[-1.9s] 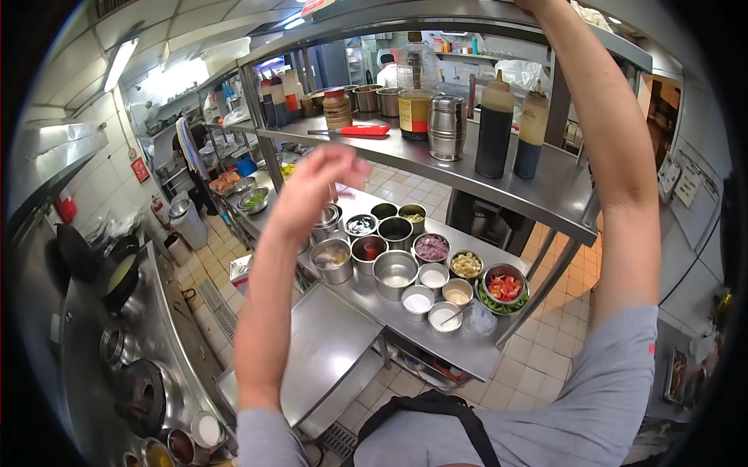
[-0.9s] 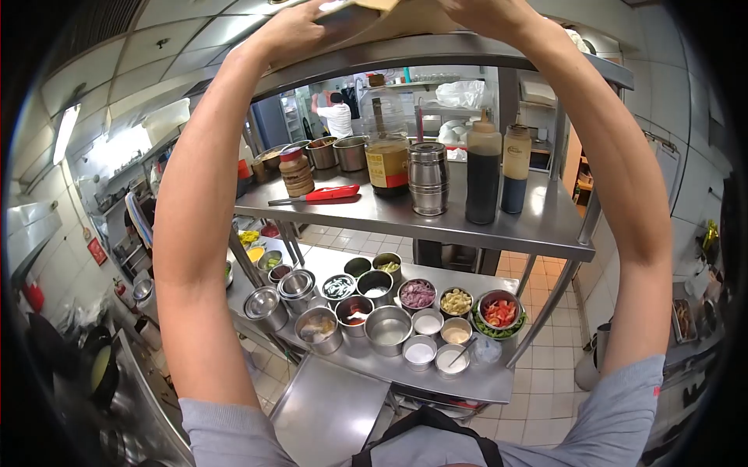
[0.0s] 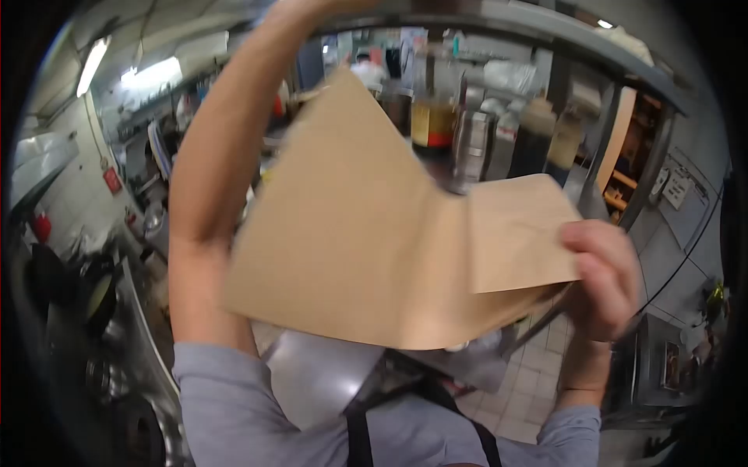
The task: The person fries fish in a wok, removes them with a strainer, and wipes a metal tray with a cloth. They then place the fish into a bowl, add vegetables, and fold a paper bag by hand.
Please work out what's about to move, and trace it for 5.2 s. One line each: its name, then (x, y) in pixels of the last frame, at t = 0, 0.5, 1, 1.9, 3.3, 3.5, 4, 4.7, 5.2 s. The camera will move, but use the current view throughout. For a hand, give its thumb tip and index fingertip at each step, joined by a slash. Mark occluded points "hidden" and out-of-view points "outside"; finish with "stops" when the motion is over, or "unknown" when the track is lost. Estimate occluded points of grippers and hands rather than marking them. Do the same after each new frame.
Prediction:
brown paper bag: (392, 239) (327, 378) (266, 382) (282, 377) (277, 374) (274, 373) (279, 367) (278, 367) (287, 373)
left hand: outside (313, 379)/(323, 381) (268, 398)/(258, 390) (290, 390)/(271, 387) (291, 385)/(268, 385) (293, 384)/(269, 382) (283, 381)/(279, 382) (278, 374)/(279, 378) (277, 378)/(282, 382)
right hand: (570, 259)/(582, 256) (350, 350)/(340, 346) (283, 390)/(277, 382) (296, 370)/(290, 370) (283, 371)/(281, 376) stops

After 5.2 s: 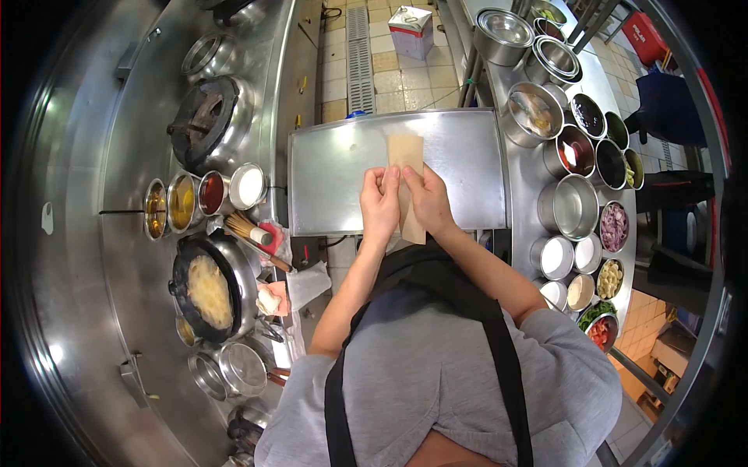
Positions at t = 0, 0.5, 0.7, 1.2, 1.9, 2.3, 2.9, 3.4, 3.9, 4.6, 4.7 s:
brown paper bag: (406, 175) (406, 179) (403, 183) (408, 181) (400, 167) (397, 159) (401, 159) (387, 170) (400, 190) (402, 198) (402, 198)
left hand: (388, 171)/(390, 177) (377, 168)/(384, 173) (385, 167)/(387, 176) (382, 168)/(384, 177) (385, 182)/(382, 191) (385, 180)/(384, 189) (372, 183)/(369, 189) (372, 164)/(356, 157) (370, 164)/(367, 172) (374, 166)/(371, 174) (375, 168)/(372, 175)
right hand: (407, 169)/(399, 172) (412, 167)/(401, 168) (403, 172)/(399, 170) (419, 159)/(413, 159) (409, 179)/(408, 172) (400, 183)/(396, 181) (411, 178)/(405, 175) (397, 196)/(394, 182) (401, 170)/(409, 173) (402, 177)/(416, 183) (402, 176)/(413, 180)

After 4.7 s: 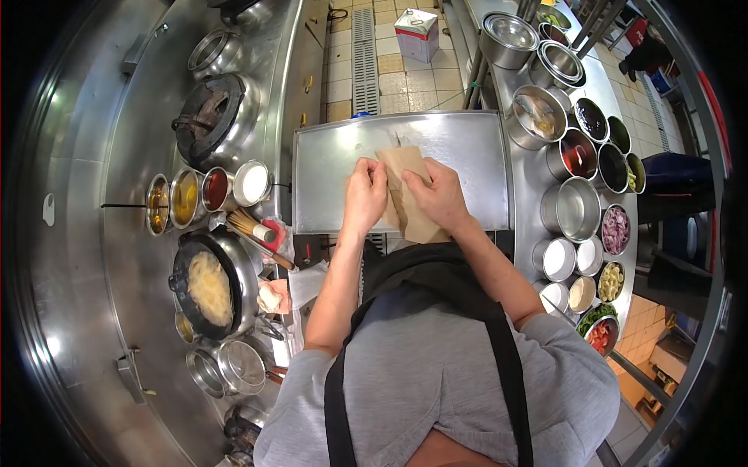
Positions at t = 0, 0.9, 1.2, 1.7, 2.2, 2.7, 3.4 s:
brown paper bag: (408, 195) (413, 191) (413, 191) (416, 177) (406, 169) (413, 212) (401, 140)
left hand: (383, 165)/(378, 172) (380, 183)/(379, 182) (378, 185)/(374, 178) (401, 200)/(382, 197) (373, 191)/(368, 186) (379, 191)/(383, 148) (383, 183)/(371, 163)
right hand: (409, 173)/(419, 177) (428, 161)/(428, 157) (425, 162)/(427, 159) (437, 152)/(443, 153) (434, 146)/(436, 140) (406, 190)/(403, 173) (406, 165)/(403, 147)

